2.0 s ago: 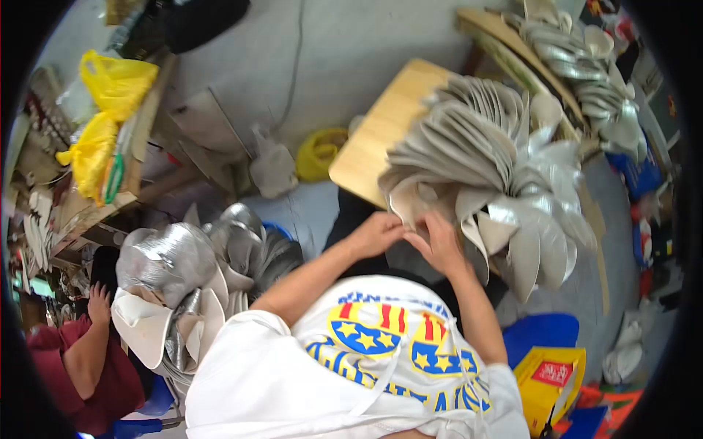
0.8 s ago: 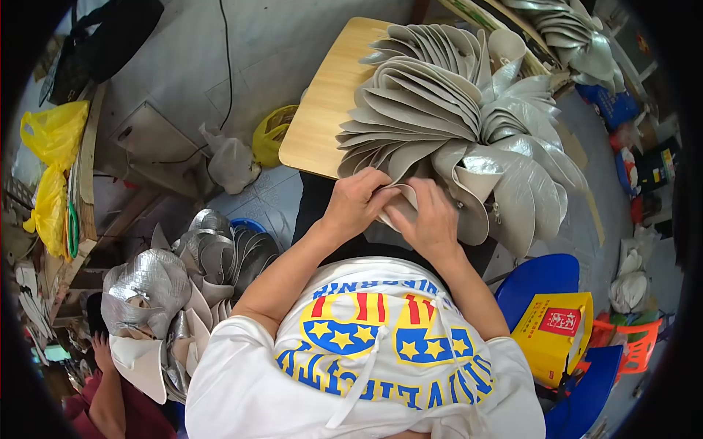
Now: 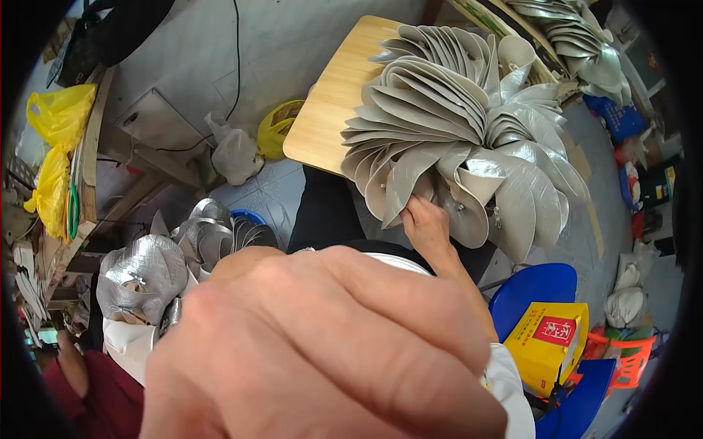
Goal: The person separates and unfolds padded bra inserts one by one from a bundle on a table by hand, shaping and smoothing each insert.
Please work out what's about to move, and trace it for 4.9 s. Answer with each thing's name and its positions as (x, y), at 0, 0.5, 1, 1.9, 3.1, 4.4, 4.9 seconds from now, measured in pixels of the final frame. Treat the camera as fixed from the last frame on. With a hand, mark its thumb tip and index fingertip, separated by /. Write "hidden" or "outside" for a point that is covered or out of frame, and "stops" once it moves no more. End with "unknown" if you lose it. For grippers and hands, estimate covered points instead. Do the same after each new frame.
bundle of silver and beige padded inserts: (461, 137) (460, 135) (462, 134) (473, 142) (477, 138) (473, 131) (470, 131)
right hand: (401, 207)/(402, 201) (400, 212)/(400, 201) (399, 211)/(399, 201) (399, 212)/(399, 209) (396, 215)/(398, 212) (398, 197)/(403, 204) (420, 205)/(424, 212)

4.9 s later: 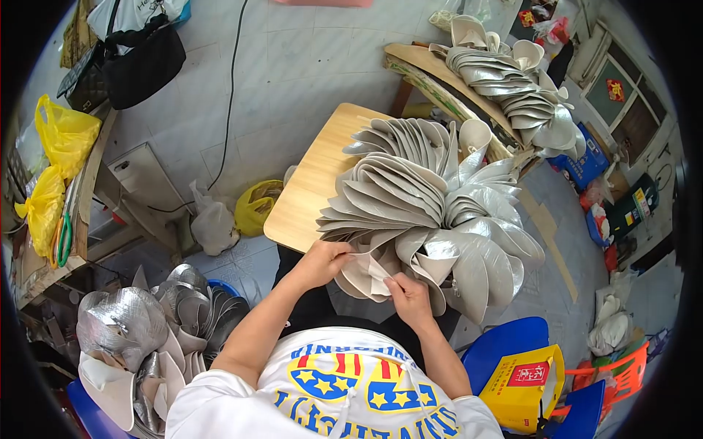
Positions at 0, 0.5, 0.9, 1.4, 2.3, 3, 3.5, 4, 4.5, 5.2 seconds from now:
bundle of silver and beige padded inserts: (428, 216) (432, 217) (432, 217) (434, 220) (435, 218) (432, 220) (438, 217) (433, 200) (433, 200) (436, 209)
left hand: (350, 257)/(353, 253) (373, 260)/(364, 262) (374, 260)/(361, 260) (374, 268)/(373, 266) (370, 247)/(367, 255) (382, 277)/(378, 272) (382, 243)/(386, 244) (362, 203)/(365, 201) (372, 249)/(374, 252) (361, 252)/(372, 247)
right hand: (385, 283)/(389, 288) (368, 269)/(374, 264) (380, 278)/(387, 287) (378, 271)/(389, 264) (393, 250)/(395, 259) (397, 244)/(397, 257) (389, 250)/(397, 240) (393, 190)/(387, 195) (389, 205)/(394, 214) (397, 262)/(404, 244)

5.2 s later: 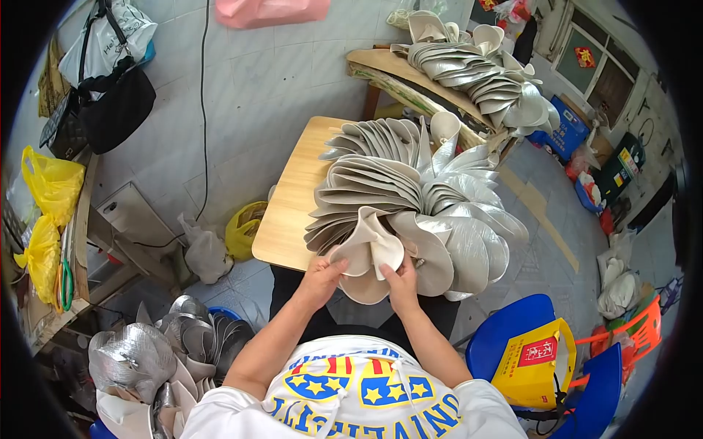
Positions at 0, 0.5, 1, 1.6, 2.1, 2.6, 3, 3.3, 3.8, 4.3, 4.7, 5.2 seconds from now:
left hand: (344, 259)/(354, 254) (347, 264)/(356, 255) (377, 274)/(375, 262) (357, 289)/(355, 269) (364, 263)/(367, 258) (354, 267)/(353, 250) (360, 253)/(360, 244) (362, 253)/(364, 253) (364, 244)/(353, 254) (351, 246)/(357, 242) (350, 238)/(356, 235) (351, 252)/(356, 246)
right hand: (382, 264)/(387, 245) (384, 260)/(379, 249) (394, 233)/(389, 240) (392, 260)/(397, 264) (391, 262)/(404, 249) (382, 264)/(395, 244) (368, 266)/(380, 256) (372, 260)/(380, 260) (378, 267)/(374, 273) (373, 254)/(392, 234) (389, 279)/(383, 265) (380, 266)/(385, 262)

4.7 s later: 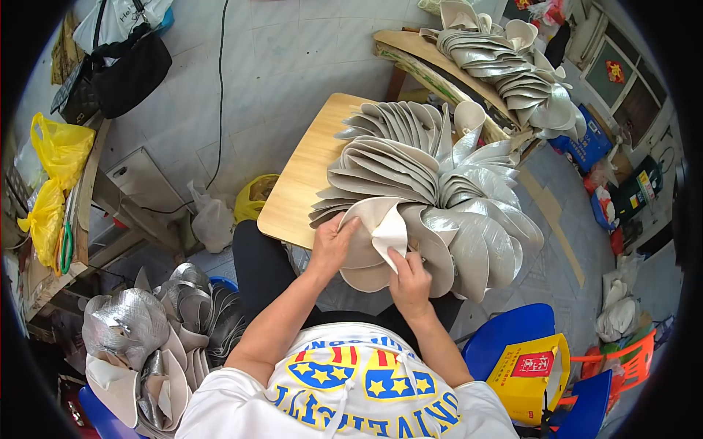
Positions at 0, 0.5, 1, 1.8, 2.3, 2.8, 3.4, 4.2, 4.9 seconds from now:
bundle of silver and beige padded inserts: (425, 199) (425, 198) (425, 198) (425, 202) (425, 202) (425, 204) (425, 204) (425, 204) (391, 178)
small light wooden table: (302, 172) (302, 172) (302, 172) (302, 172) (302, 172) (305, 169) (299, 182) (268, 199) (243, 200)
left hand: (359, 220)/(365, 218) (358, 235)/(364, 230) (354, 243)/(361, 235) (382, 223)/(372, 235) (347, 225)/(339, 235) (275, 202)/(269, 200) (261, 223)/(263, 224) (237, 266)/(240, 273) (283, 178)/(282, 168)
right hand: (395, 267)/(390, 252) (386, 253)/(393, 250) (378, 240)/(383, 231) (376, 256)/(377, 257) (388, 265)/(394, 257) (472, 292)/(479, 287) unknown

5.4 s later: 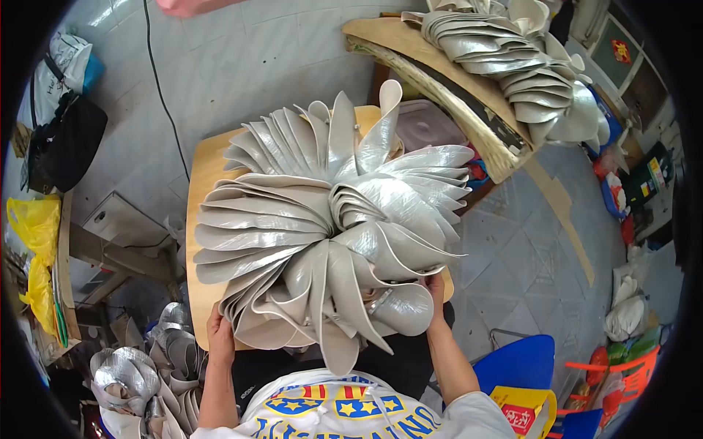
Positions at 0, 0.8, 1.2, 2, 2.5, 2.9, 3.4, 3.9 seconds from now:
bundle of silver and beige padded inserts: (332, 222) (324, 219) (326, 216) (312, 229) (313, 227) (326, 229) (326, 233) (326, 226)
left hand: (230, 309)/(233, 300) (236, 316)/(232, 304) (238, 318)/(226, 304) (281, 349)/(275, 340) (279, 326)/(280, 325) (237, 320)/(241, 320) (289, 351)/(287, 345) (232, 329)/(238, 334)
right hand: (415, 275)/(423, 256) (411, 301)/(422, 282) (397, 313)/(412, 296) (270, 356)/(280, 351) (274, 345)/(275, 335) (380, 316)/(372, 310) (342, 353)/(338, 343) (332, 320)/(324, 302)

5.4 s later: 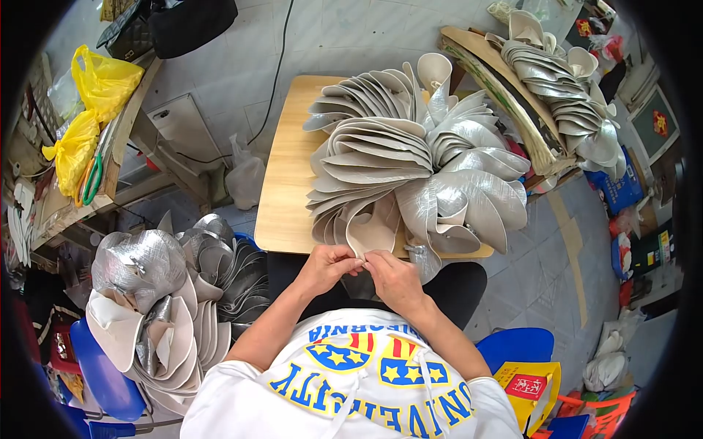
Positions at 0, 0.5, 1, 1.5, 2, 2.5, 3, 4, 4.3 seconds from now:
left hand: (360, 261)/(362, 264) (361, 262)/(364, 266) (362, 262)/(360, 267) (358, 262)/(365, 264) (361, 264)/(367, 265) (363, 260)/(357, 268) (362, 255)/(361, 259) (356, 248)/(348, 225) (370, 244)/(366, 239)
right hand: (369, 266)/(368, 258) (370, 265)/(371, 261) (370, 261)/(374, 262) (366, 258)/(369, 254) (369, 264)/(371, 255) (375, 251)/(381, 250) (365, 263)/(372, 259) (389, 246)/(395, 245) (380, 250)/(386, 233)

